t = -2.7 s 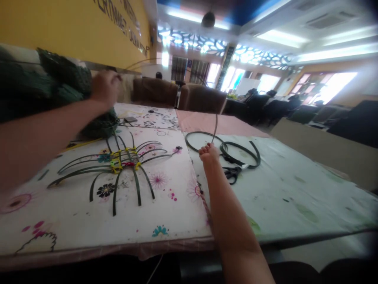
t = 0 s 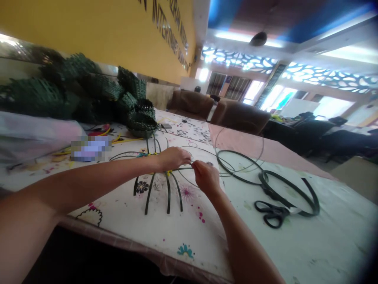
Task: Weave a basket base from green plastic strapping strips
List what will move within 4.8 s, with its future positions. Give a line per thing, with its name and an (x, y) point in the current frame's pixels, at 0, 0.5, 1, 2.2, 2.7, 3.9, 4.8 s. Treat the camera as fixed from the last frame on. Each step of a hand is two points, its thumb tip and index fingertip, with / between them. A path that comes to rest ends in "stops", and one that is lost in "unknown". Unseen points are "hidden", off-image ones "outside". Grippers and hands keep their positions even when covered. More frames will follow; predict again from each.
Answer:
long thin green strapping strip: (219, 154) (203, 159) (199, 158) (192, 160) (193, 141) (190, 150) (177, 150)
green strap basket base with yellow ties: (157, 160) (160, 163) (161, 164) (158, 165) (159, 168) stops
left hand: (189, 161)/(189, 162) (149, 165)/(148, 167) (152, 169)/(153, 171) (155, 170)/(150, 172) (153, 174)/(150, 176) (140, 175)/(149, 174) (148, 170)/(145, 174)
right hand: (194, 165)/(193, 170) (180, 172)/(178, 176) (170, 180)/(168, 184) (164, 185)/(162, 188) (166, 149)/(166, 151) (155, 169)/(151, 164) (128, 183)/(126, 182)

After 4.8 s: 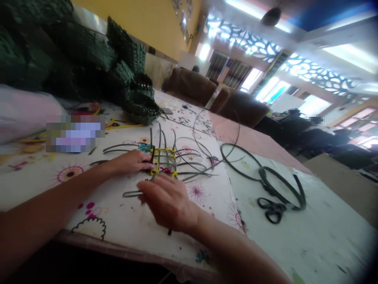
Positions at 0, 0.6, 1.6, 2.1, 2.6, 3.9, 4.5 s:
long thin green strapping strip: (201, 150) (210, 154) (209, 156) (201, 154) (194, 151) (194, 148) (197, 139)
right hand: (141, 193)/(136, 189) (169, 159)/(161, 152) (170, 156)/(163, 149) (158, 174)/(155, 177) (159, 174)/(154, 175) (167, 171)/(162, 171) (172, 171)/(170, 172)

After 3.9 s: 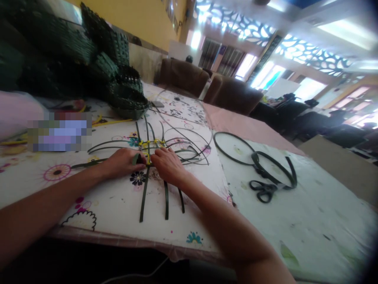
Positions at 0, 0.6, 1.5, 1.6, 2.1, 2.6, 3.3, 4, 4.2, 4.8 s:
long thin green strapping strip: (183, 138) (186, 129) (205, 144) (202, 143) (179, 134) (181, 139) (178, 139) (181, 147) (181, 147) (180, 136)
right hand: (157, 163)/(153, 163) (162, 163)/(161, 164) (265, 123)/(258, 118) unknown

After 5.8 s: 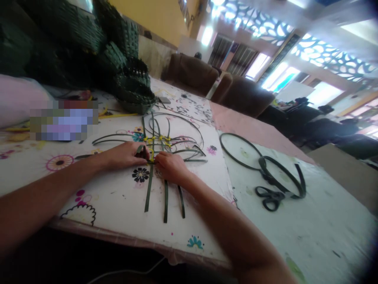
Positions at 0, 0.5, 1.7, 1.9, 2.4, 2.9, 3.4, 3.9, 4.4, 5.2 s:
long thin green strapping strip: (180, 133) (182, 132) (184, 132) (184, 131) (184, 130) (184, 132) (186, 135) (188, 135) (188, 136) (186, 133)
left hand: (147, 162)/(147, 161) (149, 147)/(146, 149) (158, 157)/(157, 157) (158, 156)/(155, 157) stops
right hand: (158, 163)/(157, 165) (163, 157)/(159, 159) (161, 154)/(161, 157) (161, 152)/(161, 154) (169, 158)/(165, 161) (169, 163)/(161, 164) (169, 158)/(162, 160) (169, 162)/(165, 165) (170, 168)/(161, 163) (170, 162)/(169, 163)

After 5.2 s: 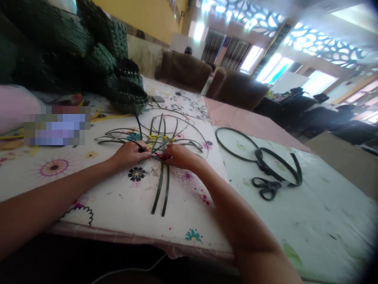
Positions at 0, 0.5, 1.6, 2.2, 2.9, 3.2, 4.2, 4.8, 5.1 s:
right hand: (166, 160)/(165, 161) (162, 160)/(162, 160) (164, 174)/(137, 176) (164, 156)/(158, 157) (165, 153)/(159, 159) (166, 149)/(158, 154) (168, 138)/(159, 158) (168, 139)/(157, 155) (171, 131)/(164, 153)

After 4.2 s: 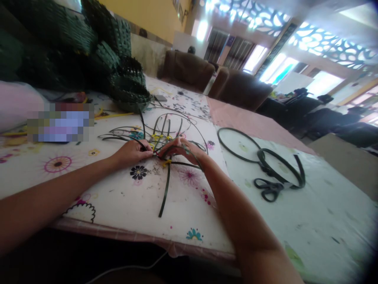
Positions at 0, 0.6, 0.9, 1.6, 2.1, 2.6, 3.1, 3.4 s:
right hand: (171, 137)/(161, 157) (170, 138)/(159, 154) (173, 130)/(166, 152) (156, 156)/(156, 153) (161, 158)/(159, 156) (159, 158)/(159, 161) (160, 162)/(160, 159) (161, 160)/(160, 157)

